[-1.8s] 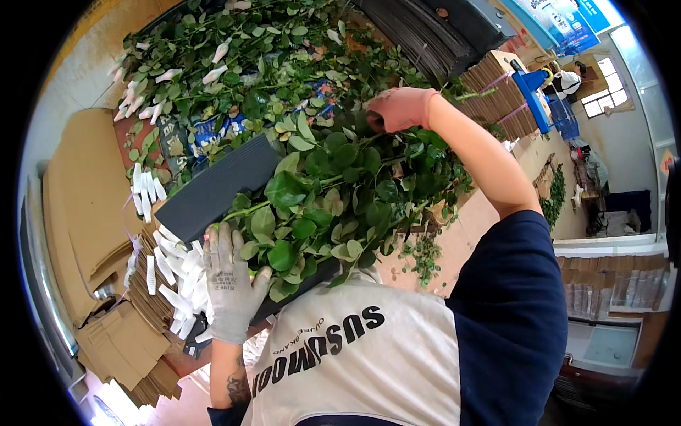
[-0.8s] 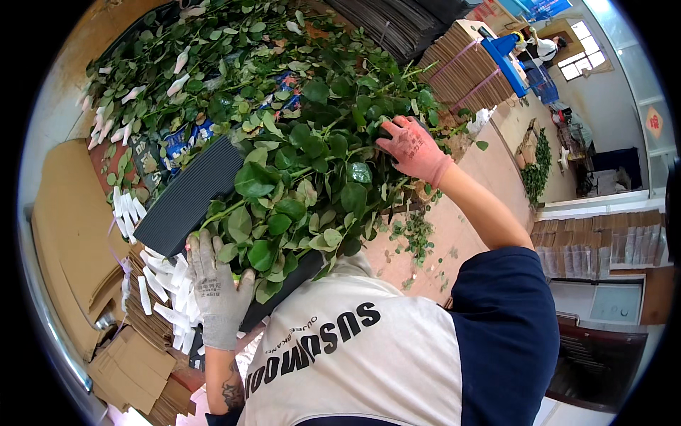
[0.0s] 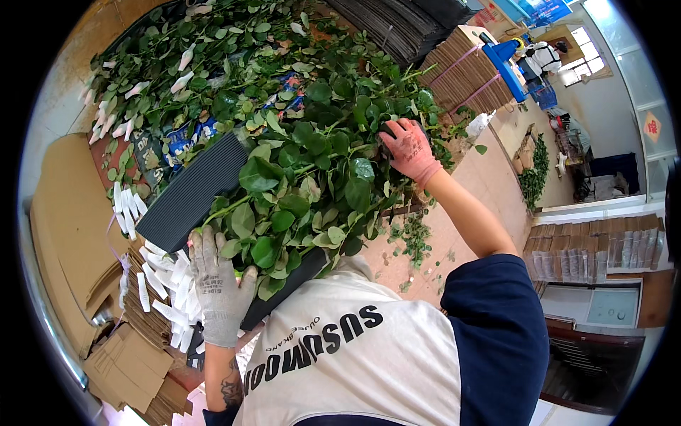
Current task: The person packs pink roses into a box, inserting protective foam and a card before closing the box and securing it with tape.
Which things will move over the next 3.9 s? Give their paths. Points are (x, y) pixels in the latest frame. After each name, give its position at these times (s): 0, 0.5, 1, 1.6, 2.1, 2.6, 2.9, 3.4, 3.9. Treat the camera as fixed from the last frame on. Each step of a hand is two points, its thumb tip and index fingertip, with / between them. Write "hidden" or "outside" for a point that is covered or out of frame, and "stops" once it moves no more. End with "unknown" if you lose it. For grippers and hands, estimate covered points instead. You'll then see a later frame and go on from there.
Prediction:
bunch of leafy pink roses: (305, 190) (306, 186) (306, 186) (289, 203) (251, 211) (255, 212) (261, 202) (262, 204) (251, 211)
left hand: (244, 274)/(219, 238) (245, 274)/(221, 241) (248, 273)/(222, 239) (247, 266)/(220, 237) (212, 287)/(214, 273) (270, 317)/(261, 302) (265, 313)/(257, 303) (215, 274)/(203, 255) (223, 292)/(214, 275)
right hand: (389, 157)/(380, 135) (410, 131)/(402, 116) (378, 112)/(360, 100) (404, 73)/(385, 52) (275, 282)/(256, 271) (271, 273)/(245, 265) (272, 265)/(247, 257) (269, 269)/(245, 259) (267, 268)/(242, 259)

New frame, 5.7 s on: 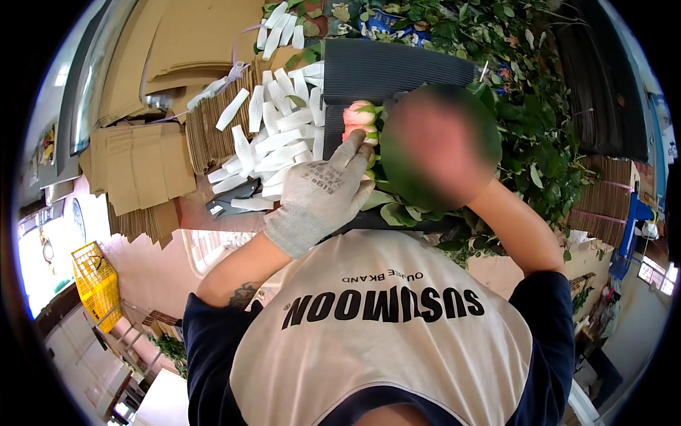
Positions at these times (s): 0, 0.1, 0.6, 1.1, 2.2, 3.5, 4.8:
bunch of leafy pink roses: (500, 165) (502, 166) (493, 167) (468, 173) (428, 159) (416, 159) (514, 223)
small brown cardboard card: hidden hidden hidden hidden hidden (160, 173) (378, 159)
left hand: (366, 184)/(363, 148) (365, 185)/(363, 148) (366, 186)/(364, 151) (380, 191)/(375, 152) (198, 159)/(190, 156) (188, 180)/(170, 174) (318, 152)/(317, 122)
right hand: (405, 141)/(390, 120) (404, 142)/(389, 120) (397, 135)/(382, 117) (401, 129)/(392, 115) (506, 189)/(494, 148) (469, 196)/(456, 161) (408, 166)/(409, 163)

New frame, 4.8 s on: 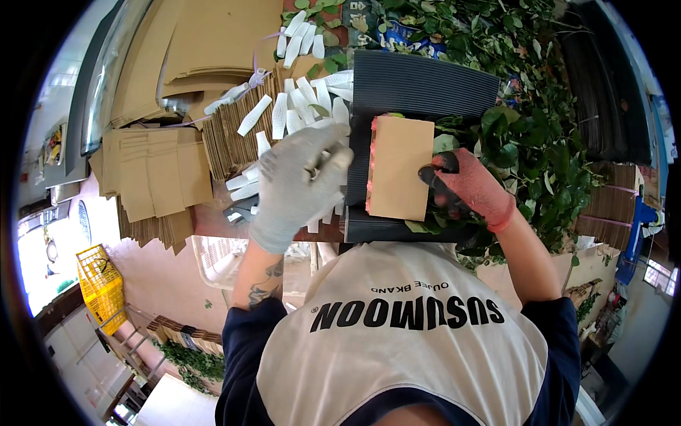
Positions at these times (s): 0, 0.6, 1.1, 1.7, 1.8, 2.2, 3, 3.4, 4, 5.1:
black corrugated wrapper with clear film: (415, 93) (404, 94) (432, 119) (429, 143) (427, 149) (420, 160) (410, 158) (403, 160) (402, 156) (404, 149)
small brown cardboard card: (402, 168) (400, 169) (403, 197) (403, 197) (403, 197) hidden hidden hidden hidden hidden
black plier stapler: (240, 210) (240, 210) hidden hidden hidden hidden hidden hidden (253, 207) (224, 215)
left hand: (350, 160)/(348, 131) (395, 203)/(399, 166) (402, 177)/(422, 130) (392, 191)/(421, 151) (390, 184)/(417, 150) (404, 177)/(403, 148) (403, 177)/(395, 155) (387, 171)/(389, 151) (274, 221)/(273, 207) (238, 227)/(232, 205)
right hand: (431, 175)/(430, 172) (452, 105)/(446, 88) (432, 171)/(427, 155) (437, 230)/(446, 217) (448, 205)/(450, 190) (468, 176)/(461, 156) (421, 177)/(416, 143) (423, 171)/(420, 145) (385, 172)/(394, 158) (390, 170)/(394, 139)

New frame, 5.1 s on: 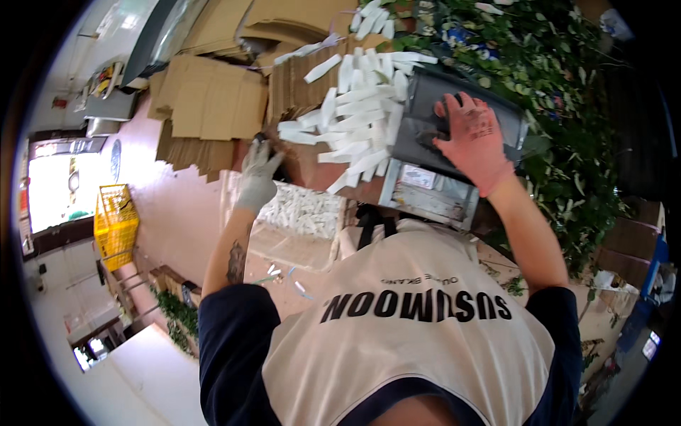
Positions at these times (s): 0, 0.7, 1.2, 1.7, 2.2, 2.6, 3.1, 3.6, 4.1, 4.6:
black plier stapler: (268, 155) (270, 175) (355, 107) (390, 102) (367, 134) (372, 138) (373, 153) (369, 108) (371, 142) (389, 129)
left hand: (276, 173)/(277, 150) (274, 202)/(272, 185) (351, 143)/(376, 112) (370, 122)/(401, 108) (346, 161)/(353, 120) (347, 167)/(358, 126) (349, 182)/(373, 151) (360, 138)/(377, 103) (348, 170)/(360, 136) (371, 153)/(383, 137)
right hand: (438, 135)/(446, 106) (437, 134)/(445, 108) (439, 137)/(443, 113) (435, 137)/(438, 110) (435, 135)/(437, 111) (435, 125)/(432, 109) (437, 144)/(438, 119) stops

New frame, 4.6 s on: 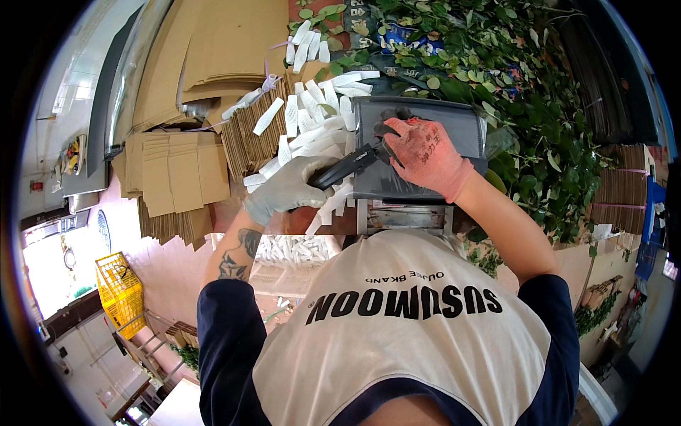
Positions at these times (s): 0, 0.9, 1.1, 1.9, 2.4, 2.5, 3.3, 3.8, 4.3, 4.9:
black corrugated wrapper with clear film: (415, 150) (422, 142) (422, 142) (404, 140) (413, 140) (413, 139) (409, 135) (420, 142) (420, 142) (417, 149)
black plier stapler: (345, 168) (291, 242) (302, 191) (330, 95) (322, 93) (322, 92) (308, 198) (304, 216) (564, 209) (507, 169)
left hand: (332, 200)/(342, 176) (258, 202)/(316, 190) (272, 218)/(265, 166) (344, 109)/(326, 77) (339, 97)/(323, 72) (330, 98)/(312, 74) (329, 205)/(300, 175) (348, 231)/(312, 204) (453, 174)/(443, 155) (440, 153)/(429, 148)
right hand: (395, 159)/(391, 142) (350, 225)/(328, 175) (352, 222)/(344, 150) (415, 185)/(414, 159) (421, 187)/(417, 156) (419, 185)/(416, 153) (414, 173)/(413, 146) (397, 225)/(380, 170) (576, 231)/(533, 183) (531, 198)/(519, 161)

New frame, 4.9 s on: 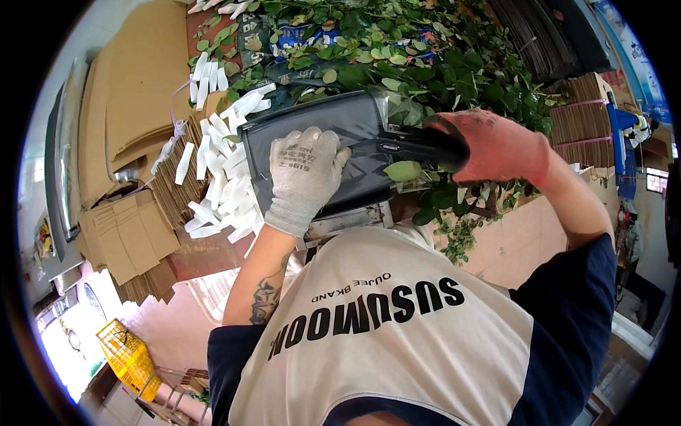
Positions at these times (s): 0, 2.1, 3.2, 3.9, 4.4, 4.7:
black plier stapler: (420, 147) (206, 250) hidden hidden (205, 265) (205, 265)
strip of clear tape: hidden hidden (630, 155) (628, 169) (522, 148) (315, 150)
left hand: (344, 152)/(331, 151) (217, 259)/(197, 236) (471, 289)/(401, 273) (491, 216)/(454, 159) (332, 198)/(319, 179) (307, 186)/(304, 166)
right hand: (457, 171)/(434, 133) (336, 353)/(281, 286) (639, 157)/(633, 150) (633, 173)/(630, 172) (590, 178)/(591, 150) (343, 145)/(327, 127)

